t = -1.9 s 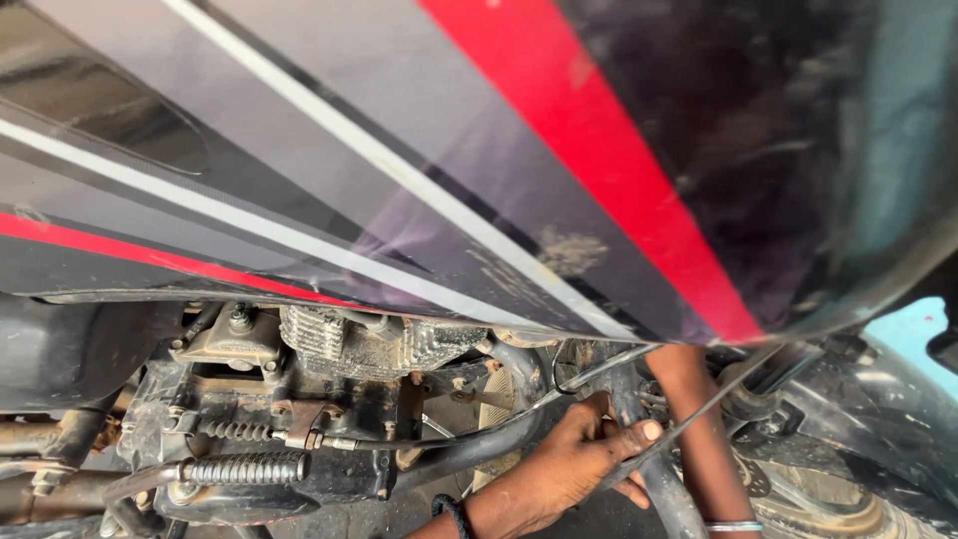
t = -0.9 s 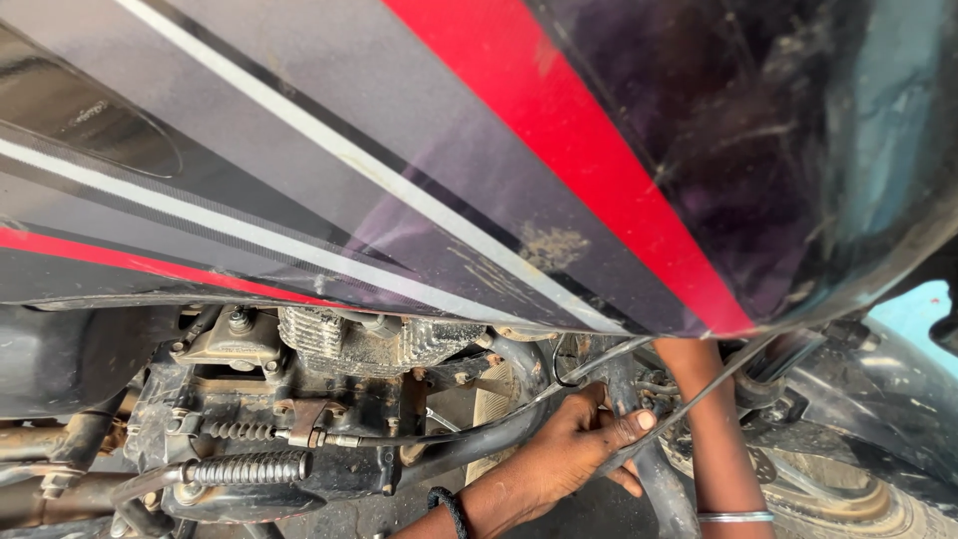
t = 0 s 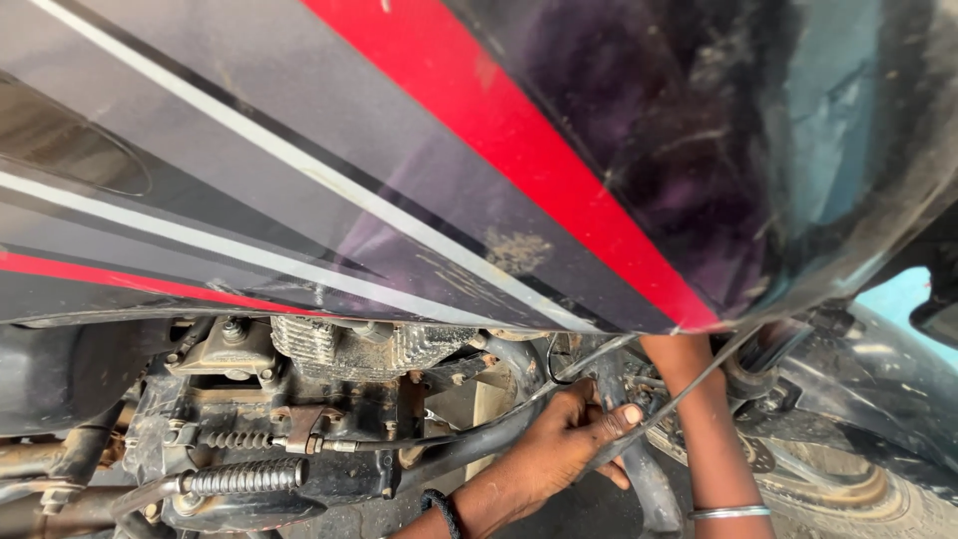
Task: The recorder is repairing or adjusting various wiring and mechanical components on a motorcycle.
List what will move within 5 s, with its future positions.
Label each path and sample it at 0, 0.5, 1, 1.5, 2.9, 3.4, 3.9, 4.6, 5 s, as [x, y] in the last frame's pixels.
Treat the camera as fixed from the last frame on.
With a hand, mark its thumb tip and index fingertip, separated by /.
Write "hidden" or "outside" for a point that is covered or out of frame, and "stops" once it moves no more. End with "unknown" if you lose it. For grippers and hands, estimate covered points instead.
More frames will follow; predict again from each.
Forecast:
loose black control cable: [678, 397] [687, 400] [680, 390] [681, 391] [674, 393] [669, 391] [691, 393] [693, 397] [706, 392]
left hand: [635, 402]/[617, 424] [651, 404]/[644, 419] [641, 398]/[633, 412] [638, 401]/[633, 416] [633, 400]/[625, 419] [631, 416]/[627, 407] [644, 420]/[632, 422] [644, 422]/[631, 427] [645, 422]/[626, 432]
right hand: [637, 290]/[639, 269] [626, 300]/[627, 283] [640, 307]/[647, 304] [635, 310]/[636, 303] [638, 314]/[642, 308] [612, 303]/[613, 313] [629, 303]/[627, 306] [642, 308]/[646, 317] [640, 303]/[639, 299]

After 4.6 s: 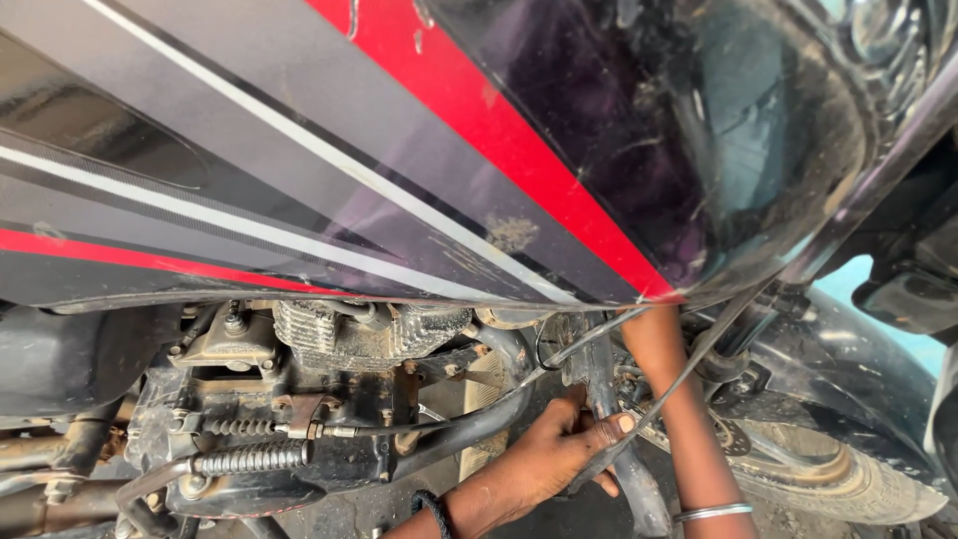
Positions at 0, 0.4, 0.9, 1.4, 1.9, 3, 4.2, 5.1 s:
right hand: [625, 307]/[628, 315] [623, 302]/[622, 297] [630, 297]/[634, 280] [616, 294]/[626, 275] [616, 302]/[637, 277] [615, 293]/[621, 281] [619, 297]/[639, 273] [624, 294]/[643, 272]

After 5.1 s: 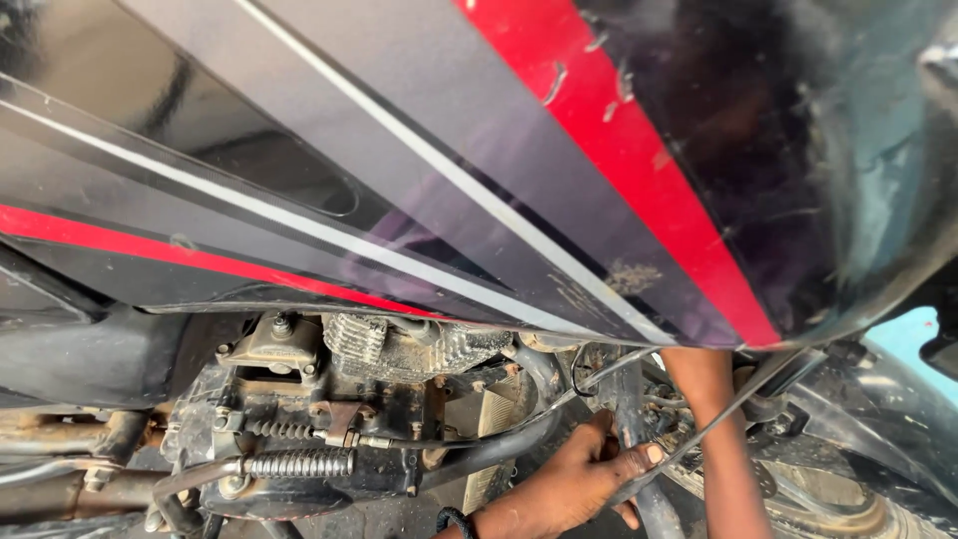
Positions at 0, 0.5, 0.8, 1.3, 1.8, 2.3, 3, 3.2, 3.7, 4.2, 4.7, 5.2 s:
loose black control cable: [716, 422] [720, 423] [718, 423] [711, 412] [713, 418] [718, 415] [729, 408] [724, 404] [717, 416] [721, 417] [706, 414] [710, 417]
left hand: [656, 449]/[638, 448] [656, 449]/[639, 440] [657, 446]/[637, 440] [650, 440]/[631, 435] [656, 442]/[639, 437] [651, 445]/[632, 437] [663, 445]/[641, 423] [675, 446]/[658, 415] [680, 441]/[661, 436] [678, 441]/[662, 436] [667, 442]/[649, 440] [664, 451]/[643, 427]
right hand: [650, 320]/[670, 299] [652, 318]/[667, 295] [649, 316]/[661, 298] [646, 320]/[659, 299] [650, 322]/[664, 297] [654, 313]/[670, 291] [663, 333]/[666, 324] [659, 333]/[663, 330] [667, 329]/[671, 311] [666, 322]/[664, 307] [659, 322]/[659, 303] [650, 323]/[650, 308]

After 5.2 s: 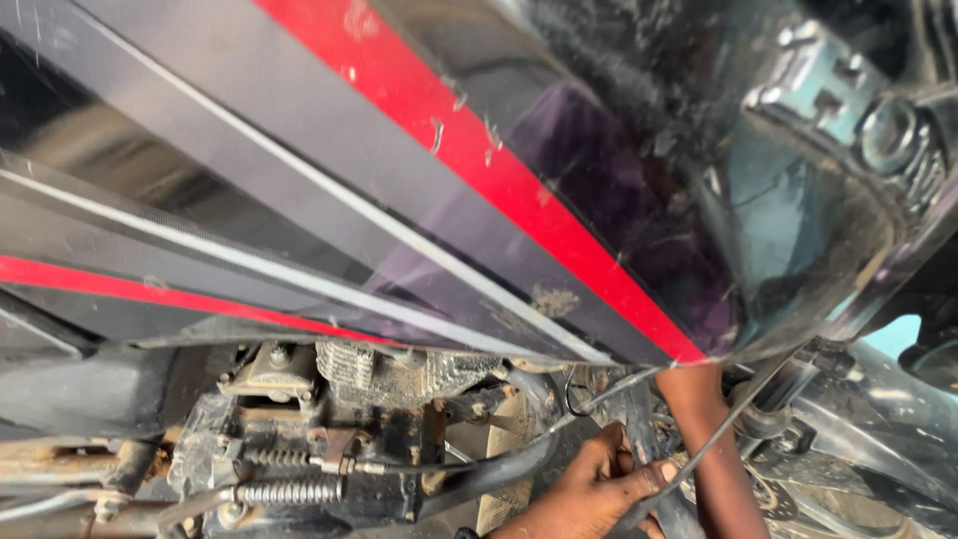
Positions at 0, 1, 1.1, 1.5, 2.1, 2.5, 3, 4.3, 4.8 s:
left hand: [667, 469]/[648, 444] [663, 479]/[641, 461] [664, 481]/[643, 464] [661, 478]/[640, 447] [659, 470]/[625, 433] [661, 482]/[649, 453] [666, 483]/[636, 447] [679, 484]/[646, 447] [662, 486]/[653, 452]
right hand: [654, 337]/[653, 321] [662, 342]/[664, 322] [664, 335]/[667, 316] [668, 343]/[672, 332] [663, 342]/[668, 332] [679, 342]/[687, 317] [669, 345]/[674, 334] [643, 348]/[645, 349] [661, 336]/[660, 326]

